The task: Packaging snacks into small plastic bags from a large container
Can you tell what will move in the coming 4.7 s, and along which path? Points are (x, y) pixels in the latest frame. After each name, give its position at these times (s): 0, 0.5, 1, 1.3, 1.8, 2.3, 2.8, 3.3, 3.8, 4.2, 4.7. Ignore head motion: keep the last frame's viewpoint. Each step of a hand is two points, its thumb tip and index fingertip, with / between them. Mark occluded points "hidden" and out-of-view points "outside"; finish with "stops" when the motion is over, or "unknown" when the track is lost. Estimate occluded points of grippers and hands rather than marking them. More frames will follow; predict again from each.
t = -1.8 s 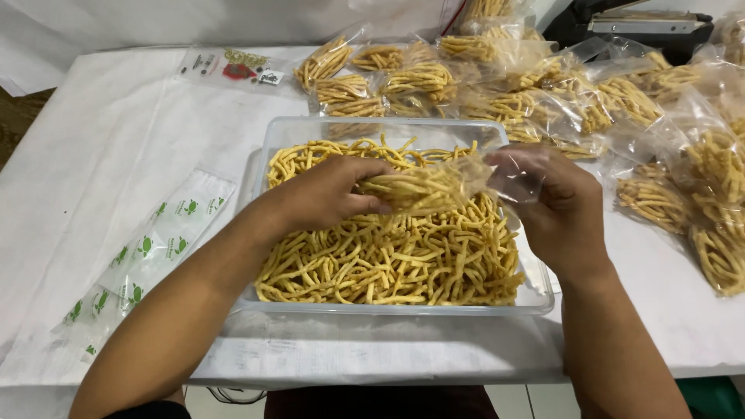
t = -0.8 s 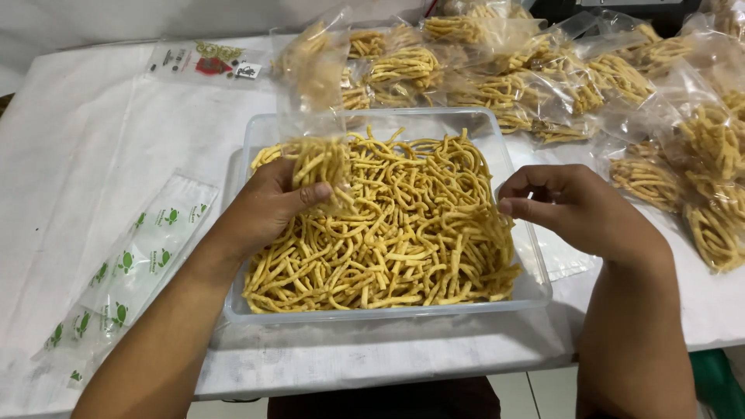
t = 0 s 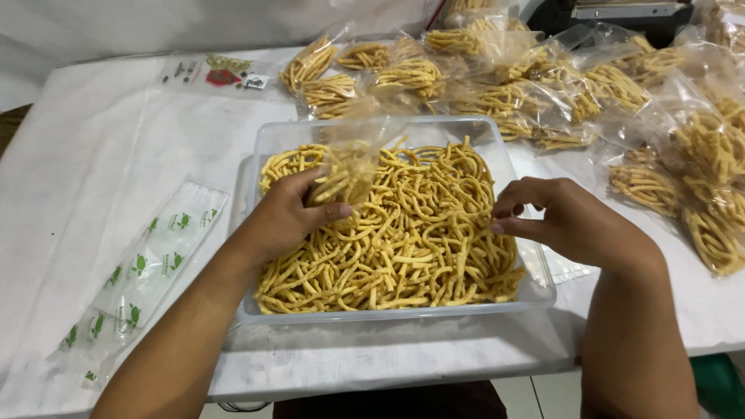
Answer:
small clear plastic bag of snack sticks: (353, 161) (392, 184) (379, 170) (374, 179) (387, 183) (370, 195) (362, 212) (369, 191) (349, 171) (332, 153) (346, 156)
yellow snack stick: hidden (544, 146) (402, 141) (435, 142) (415, 160) (365, 183) hidden hidden hidden hidden hidden
left hand: (356, 210)/(354, 175) (358, 226)/(356, 184) (352, 222)/(351, 202) (347, 227)/(345, 210) (349, 231)/(359, 197) (354, 232)/(361, 215) (360, 250)/(353, 240) (354, 241)/(348, 231) (350, 217)/(356, 182) (343, 197)/(340, 168) (347, 205)/(348, 175)
right hand: (495, 227)/(492, 225) (622, 133)/(630, 131) (455, 128)/(458, 127) (489, 121)/(503, 122) (464, 143)/(476, 135) (390, 181)/(393, 172) (368, 184)/(356, 185) (412, 164)/(421, 167) (464, 174)/(458, 175) (487, 220)/(479, 227) (500, 174)/(492, 176)

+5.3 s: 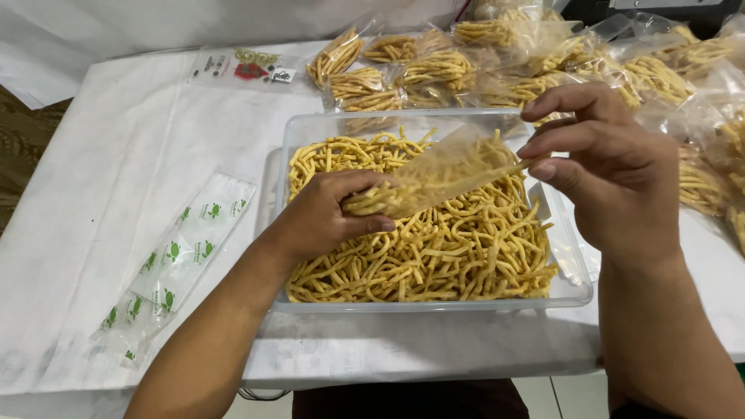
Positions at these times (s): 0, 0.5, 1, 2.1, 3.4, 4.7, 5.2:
small clear plastic bag of snack sticks: (428, 178) (417, 192) (415, 196) (399, 219) (368, 152) stops
yellow snack stick: (483, 179) (432, 204) hidden hidden hidden hidden hidden
left hand: (392, 229)/(395, 186) (397, 229)/(403, 208) (399, 230)/(399, 216) (400, 242)/(405, 225) (378, 199)/(375, 167) stops
right hand: (529, 164)/(529, 148) (467, 172)/(449, 183) (443, 172)/(435, 186) (413, 210)/(415, 219) (492, 196)/(481, 204) (491, 223)/(480, 221) (497, 238)/(480, 230)

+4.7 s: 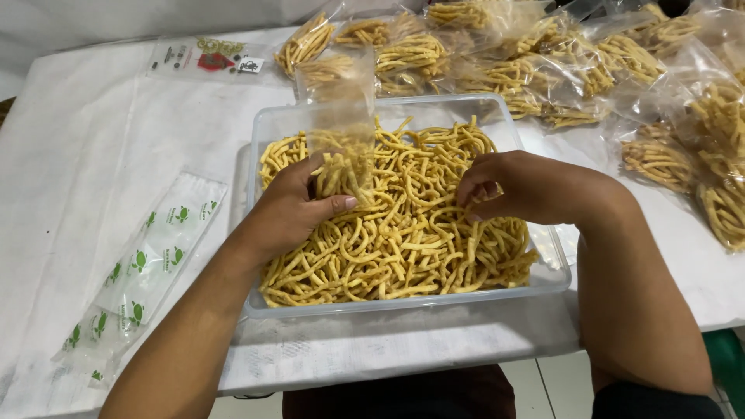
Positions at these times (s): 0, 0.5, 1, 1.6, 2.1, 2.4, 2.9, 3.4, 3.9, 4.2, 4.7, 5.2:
small clear plastic bag of snack sticks: (342, 145) (339, 143) (365, 143) (405, 162) (408, 180) (400, 171) (412, 168) (397, 180) (394, 198) (375, 193) (335, 184) (343, 152)
yellow snack stick: (473, 242) (469, 245) (481, 183) (466, 150) (458, 136) (427, 149) hidden hidden hidden hidden hidden hidden
left hand: (354, 200)/(350, 160) (355, 201)/(350, 165) (359, 201)/(347, 144) (365, 215)/(370, 160) (367, 224)/(375, 180) (366, 212)/(364, 164) (368, 204)/(364, 161) (374, 221)/(372, 167) (381, 241)/(390, 188) (379, 233)/(390, 194) (360, 217)/(373, 179) (354, 198)/(357, 162)
right hand: (471, 214)/(460, 212) (477, 229)/(460, 221) (502, 141)/(495, 150) (504, 121)/(512, 114) (503, 112)/(507, 113) (470, 135)/(478, 141) (459, 153)/(458, 172) (436, 162)/(434, 148) (419, 186)/(415, 180) (392, 178)/(395, 171) (356, 145)/(329, 150) (439, 33)/(439, 44)

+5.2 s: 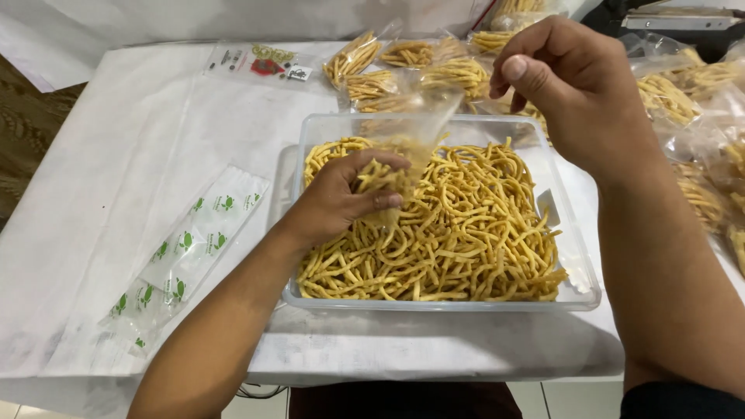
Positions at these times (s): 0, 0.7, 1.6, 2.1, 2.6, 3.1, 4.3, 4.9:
small clear plastic bag of snack sticks: (397, 158) (393, 158) (387, 150) (387, 151) (390, 152) (419, 165) (440, 173) (431, 174)
yellow snack stick: hidden hidden hidden hidden hidden (570, 89) (470, 163) (467, 173)
left hand: (402, 201)/(407, 169) (390, 202)/(394, 163) (389, 195)/(389, 159) (388, 193)/(388, 161) (381, 194)/(382, 160) (408, 208)/(407, 174) (425, 174)/(440, 152) (408, 173)/(429, 161)
right hand: (506, 60)/(502, 69) (514, 163)/(507, 162) (499, 169)/(511, 162) (504, 150)/(504, 146) (493, 154)/(495, 146) (592, 82)/(613, 78) (519, 139)/(510, 142) (509, 150)/(502, 154)

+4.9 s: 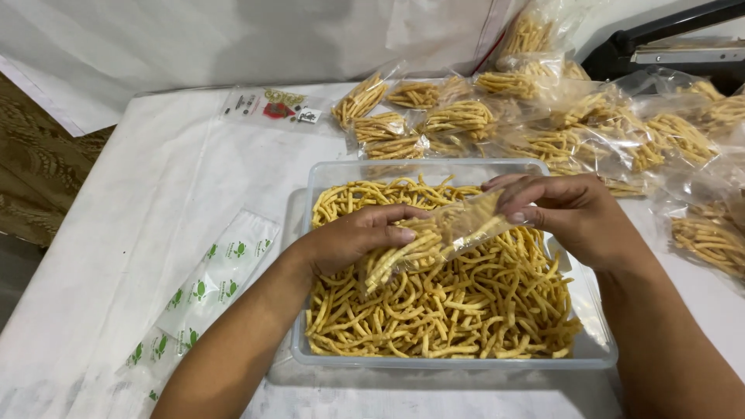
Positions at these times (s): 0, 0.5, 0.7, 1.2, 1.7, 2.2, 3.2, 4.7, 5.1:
small clear plastic bag of snack sticks: (435, 235) (431, 236) (431, 237) (432, 232) (431, 236) (425, 228) (436, 250) (451, 248) (397, 177)
yellow snack stick: (471, 235) (467, 241) (462, 242) (462, 243) (445, 250) hidden hidden hidden hidden
left hand: (412, 237)/(433, 220) (409, 238)/(427, 223) (409, 239)/(420, 222) (402, 233)/(423, 225) (408, 229)/(429, 232) (410, 219)/(432, 220) (428, 257)/(451, 236) (429, 288)/(453, 254) (407, 219)/(404, 184)
right hand: (512, 214)/(505, 217) (517, 218)/(508, 222) (508, 223)/(497, 215) (508, 226)/(498, 216) (486, 246)/(478, 237) (523, 205)/(473, 231) (484, 242)/(482, 229) (526, 245)/(532, 260) (528, 209)/(526, 204)

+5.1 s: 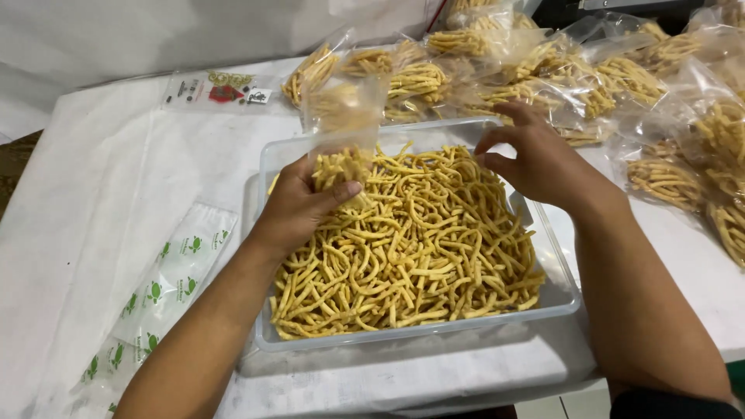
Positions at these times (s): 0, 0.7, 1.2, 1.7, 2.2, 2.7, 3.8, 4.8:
small clear plastic bag of snack sticks: (343, 145) (337, 175) (339, 181) (347, 190) (344, 186) (342, 184) (352, 175) (388, 211)
yellow snack stick: hidden hidden hidden hidden hidden hidden (485, 120) (464, 163)
left hand: (359, 189)/(354, 152) (342, 200)/(344, 189) (349, 209)/(349, 187) (352, 229)/(352, 192) (346, 231)/(346, 197) (348, 227)/(347, 198) (352, 224)/(343, 184) (357, 238)/(370, 208)
right hand: (484, 165)/(481, 160) (471, 156)/(477, 153) (466, 166)/(474, 159) (467, 174)/(476, 168) (473, 173)/(478, 168) (474, 161)/(481, 152) (487, 124)/(496, 114) (473, 163)/(474, 147)

